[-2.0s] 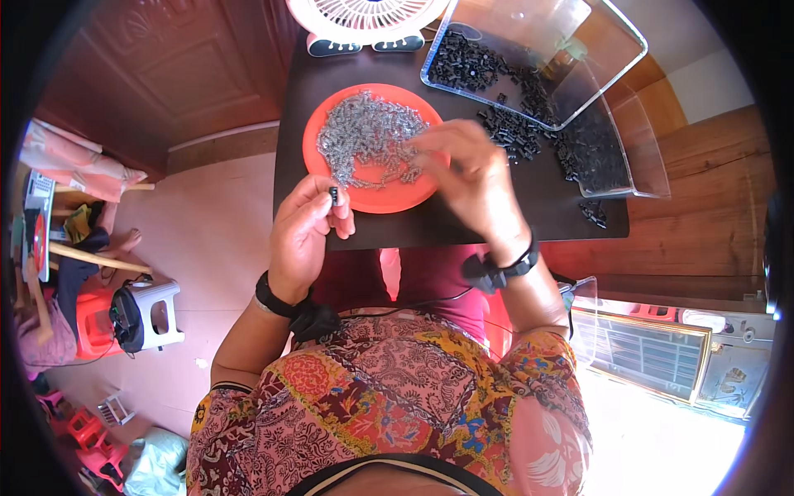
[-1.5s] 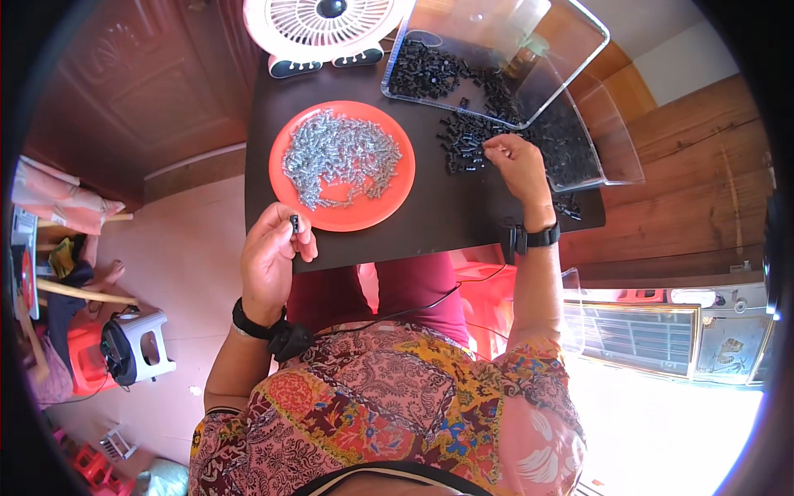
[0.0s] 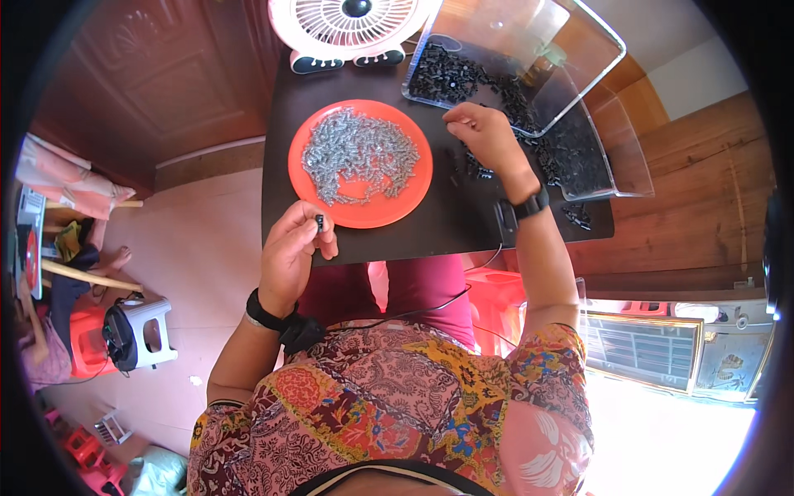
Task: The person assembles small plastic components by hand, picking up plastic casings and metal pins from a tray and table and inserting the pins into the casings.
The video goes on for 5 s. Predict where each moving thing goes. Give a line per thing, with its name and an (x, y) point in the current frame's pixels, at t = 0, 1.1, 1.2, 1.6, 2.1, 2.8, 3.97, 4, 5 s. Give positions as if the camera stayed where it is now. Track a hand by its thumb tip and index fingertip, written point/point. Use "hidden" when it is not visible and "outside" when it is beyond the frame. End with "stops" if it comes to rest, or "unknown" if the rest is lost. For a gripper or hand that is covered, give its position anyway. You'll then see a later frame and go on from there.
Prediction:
small black plastic casing: (319, 222) (354, 221) (353, 222) (354, 229) (353, 224) (366, 225) hidden hidden hidden
small black plastic cap: hidden (354, 210) (353, 210) (354, 220) (355, 210) (368, 218) hidden hidden hidden
left hand: (312, 221)/(324, 225) (342, 216)/(359, 221) (341, 218)/(359, 222) (341, 223)/(358, 228) (342, 221)/(356, 224) (342, 221)/(361, 224) (312, 220)/(328, 225) (312, 220)/(328, 225) (341, 225)/(355, 234)
right hand: (453, 129)/(447, 122) (364, 201)/(354, 198) (365, 201)/(353, 201) (363, 215)/(353, 209) (352, 242)/(351, 198) (375, 227)/(377, 194) (472, 149)/(470, 142) (472, 153)/(471, 147) (446, 163)/(441, 158)

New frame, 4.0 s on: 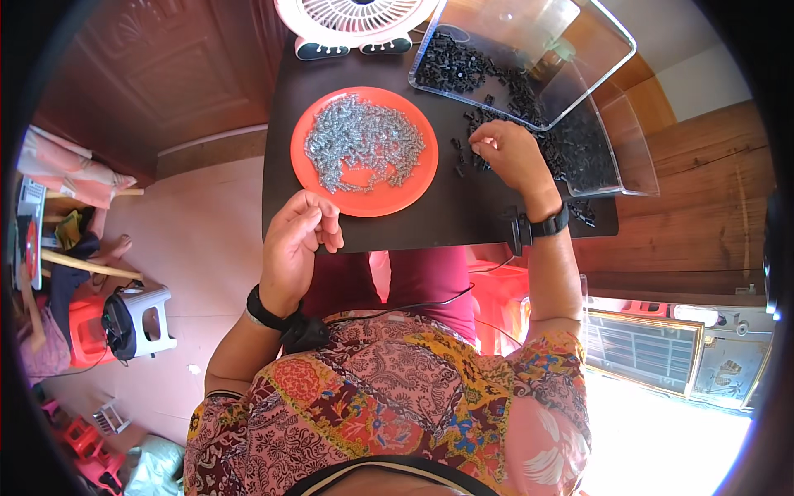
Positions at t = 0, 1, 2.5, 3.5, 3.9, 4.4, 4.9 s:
small black plastic casing: hidden (445, 155) (331, 204) (327, 209) (331, 213) (343, 218) (344, 219)
small metal pin: hidden hidden hidden hidden (377, 172) (347, 212) hidden
left hand: (313, 209)/(330, 214) (342, 215)/(356, 224) (322, 206)/(335, 215) (315, 210)/(331, 214) (321, 213)/(335, 219) (331, 216)/(344, 224) (333, 219)/(348, 226)
right hand: (478, 145)/(477, 139) (451, 154)/(446, 149) (384, 184)/(377, 170) (378, 170)/(377, 166) (385, 169)/(381, 164) (361, 205)/(353, 198) (357, 214)/(347, 209)

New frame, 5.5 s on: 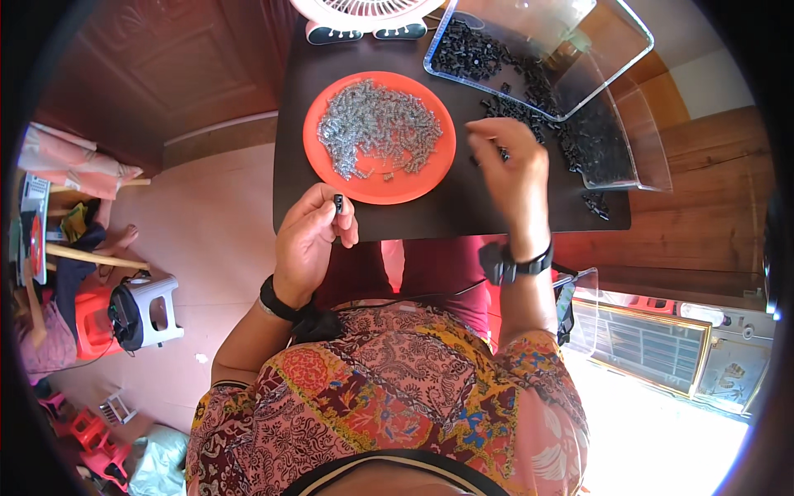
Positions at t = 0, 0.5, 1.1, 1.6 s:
small black plastic casing: (337, 203) (342, 207) (370, 204) (376, 204)
small black plastic cap: hidden (475, 124) (440, 149) (379, 191)
left hand: (326, 201)/(341, 210) (332, 205)/(344, 213) (357, 201)/(370, 211) (365, 200)/(380, 211)
right hand: (474, 142)/(474, 131) (475, 129)/(478, 121) (449, 144)/(440, 140) (391, 183)/(378, 179)

